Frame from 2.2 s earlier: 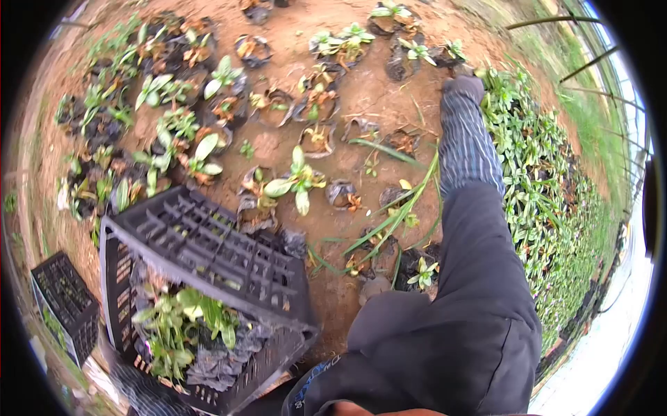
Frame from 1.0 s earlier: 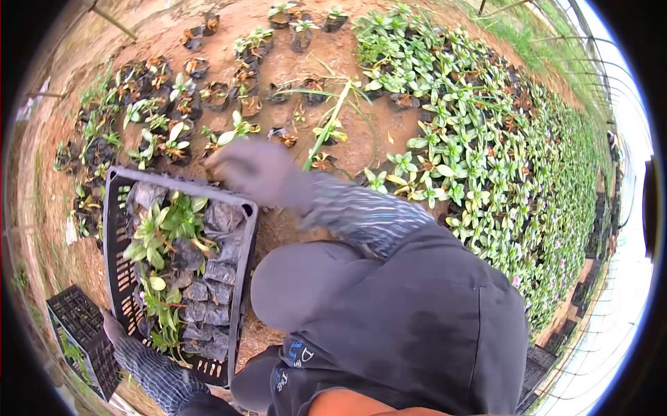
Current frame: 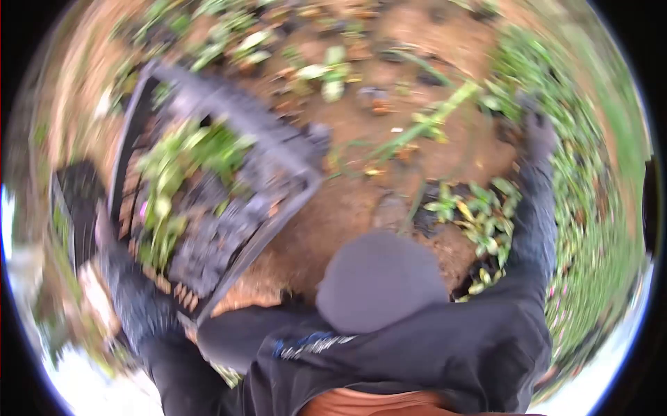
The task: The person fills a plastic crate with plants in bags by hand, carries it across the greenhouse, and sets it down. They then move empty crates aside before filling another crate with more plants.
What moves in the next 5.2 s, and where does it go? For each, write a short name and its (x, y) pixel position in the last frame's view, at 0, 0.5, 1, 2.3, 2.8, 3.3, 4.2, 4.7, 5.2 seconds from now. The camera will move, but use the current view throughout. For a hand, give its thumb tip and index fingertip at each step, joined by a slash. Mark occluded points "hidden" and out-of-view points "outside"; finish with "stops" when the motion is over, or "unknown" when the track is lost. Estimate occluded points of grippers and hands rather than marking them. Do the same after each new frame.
black plastic crate: (208, 192) (231, 176) (192, 191) (227, 182) (222, 176) (222, 188) (199, 209) (207, 203) (212, 157)
leafy plants in black bags: (513, 104) (166, 188) (200, 155) stops
leafy plants in black bags: hidden hidden hidden outside (156, 250) (159, 219) stops
left hand: (106, 206)/(106, 207) (101, 203)/(111, 207) (100, 204)/(108, 207) (107, 203)/(115, 206) (113, 218)/(110, 212) (102, 215)/(114, 213) (116, 238)/(98, 225) (106, 227)/(103, 222) (133, 47)/(148, 27)
right hand: (529, 109)/(534, 112) (198, 195)/(198, 171) (265, 142)/(264, 125) (313, 6)/outside (153, 264)/(154, 262) (299, 40)/(300, 34) (490, 53)/(493, 56) (461, 81)/(468, 84) (467, 79)/(465, 80)

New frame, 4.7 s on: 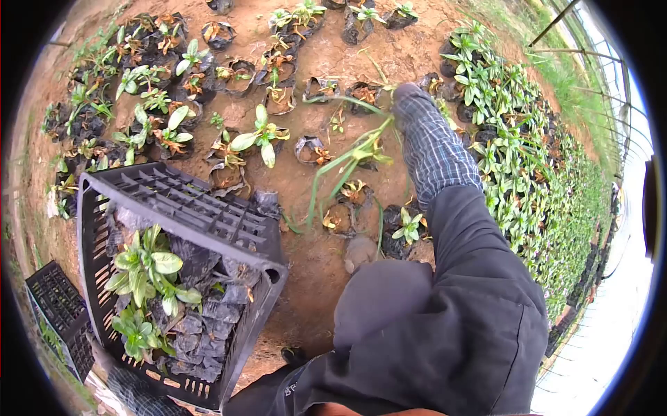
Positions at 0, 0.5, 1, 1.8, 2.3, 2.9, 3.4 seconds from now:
black plastic crate: (179, 286) (175, 268) (175, 268) (175, 268) (175, 268) (189, 232) (168, 293)
long green weed: (367, 144) (371, 145) (384, 121) (380, 106) (520, 157) (520, 157) hidden
leafy plants in black bags: hidden hidden (468, 60) (468, 60) (456, 53) (460, 40) hidden
left hand: (95, 337)/(90, 332) (57, 196)/(64, 160) (390, 124)/(373, 127) (262, 162)/(241, 160) (207, 112)/(202, 105) (161, 144)/(160, 152) (62, 243)/(53, 226)
right hand: (392, 99)/(399, 99) (397, 94)/(394, 95) (401, 97)/(396, 98) (434, 58)/(427, 60) (432, 58)/(433, 59) (442, 42)/(446, 44) (410, 25)/(413, 24)

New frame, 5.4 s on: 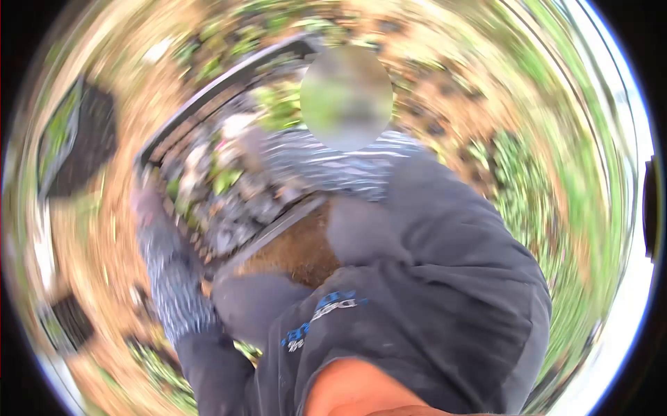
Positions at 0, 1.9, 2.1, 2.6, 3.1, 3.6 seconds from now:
black plastic crate: (255, 161) (219, 167) (248, 173) (249, 150) (210, 153) (199, 152)
leafy plant in black bag: hidden (471, 199) (470, 148) (298, 97) (315, 101) (315, 101)
leafy plants in black bags: hidden hidden hidden hidden (515, 206) (493, 213)
left hand: (149, 174)/(145, 164) (145, 176)/(146, 173) (147, 172)/(144, 178) (153, 173)/(150, 176) (146, 175)/(133, 183) (141, 172)/(123, 183)
right hand: (221, 151)/(220, 145) (462, 199)/(468, 204) (469, 154)/(467, 157) (274, 110)/(271, 110) (437, 141)/(438, 132) (478, 219)/(486, 220)

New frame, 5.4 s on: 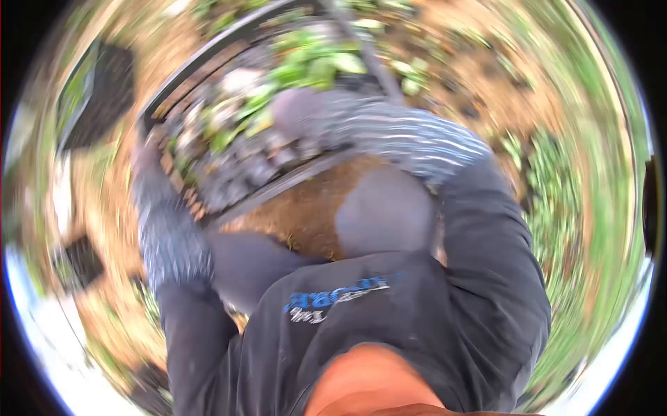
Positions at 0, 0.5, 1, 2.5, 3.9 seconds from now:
black plastic crate: (266, 114) (230, 97) (226, 100) (263, 113) (234, 106)
leafy plants in black bags: (266, 109) (230, 96) (230, 96) hidden hidden
leafy plants in black bags: hidden (516, 256) (494, 249) (184, 186) (205, 182)
left hand: (155, 129)/(157, 129) (151, 129)/(137, 138) (148, 130)/(131, 139) (153, 128)/(145, 138) (156, 132)/(156, 138)
right hand: (286, 107)/(296, 102) (486, 165)/(485, 159) (484, 247)/(487, 250) (211, 188)/(212, 172) (506, 230)/(508, 234)

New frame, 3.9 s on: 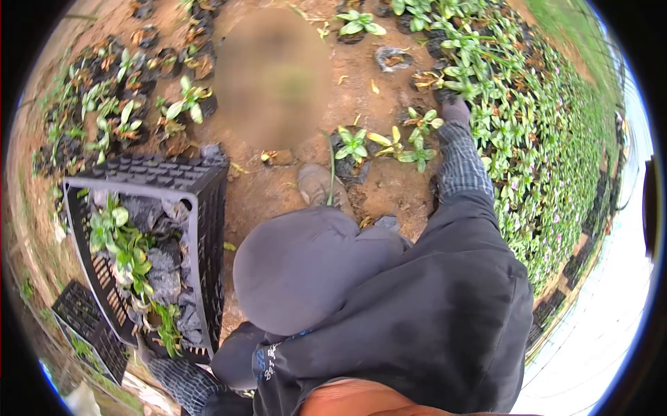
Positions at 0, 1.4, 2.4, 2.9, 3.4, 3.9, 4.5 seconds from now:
black plastic crate: (148, 255) (149, 296) (132, 292) (132, 285) (142, 285) (113, 368) hidden
left hand: (135, 330)/(140, 329) (146, 340)/(154, 338) (147, 338)/(152, 341) (151, 334)/(159, 336) (158, 332)/(169, 334) (121, 375)/(133, 375) outside
right hand: (443, 97)/(451, 97) (104, 201)/(95, 177) (113, 191)/(112, 175) (108, 192)/(109, 176) (113, 187)/(120, 171) (76, 357)/(81, 343) unknown

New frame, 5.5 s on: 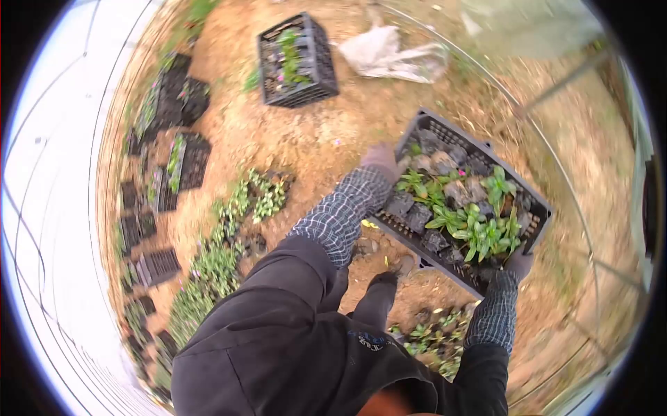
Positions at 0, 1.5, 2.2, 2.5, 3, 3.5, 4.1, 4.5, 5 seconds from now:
black plastic crate: (459, 203) hidden hidden hidden hidden (441, 213) stops
left hand: (405, 160)/(386, 154) (239, 359)/(248, 360) (219, 291)/(225, 291) (240, 286)/(247, 285) (151, 238)/(159, 244) (167, 211)/(174, 217) (167, 231)/(175, 231) (155, 259)/(162, 258) (173, 231)/(178, 224)
right hand: (523, 240)/(524, 252) (308, 155)/(315, 155) (244, 45)/(248, 46) (196, 85)/(201, 84) (171, 104)/(174, 104) (151, 105)/(153, 104) (132, 164)/(133, 163) (131, 198)/(132, 196) (131, 194)/(131, 192)

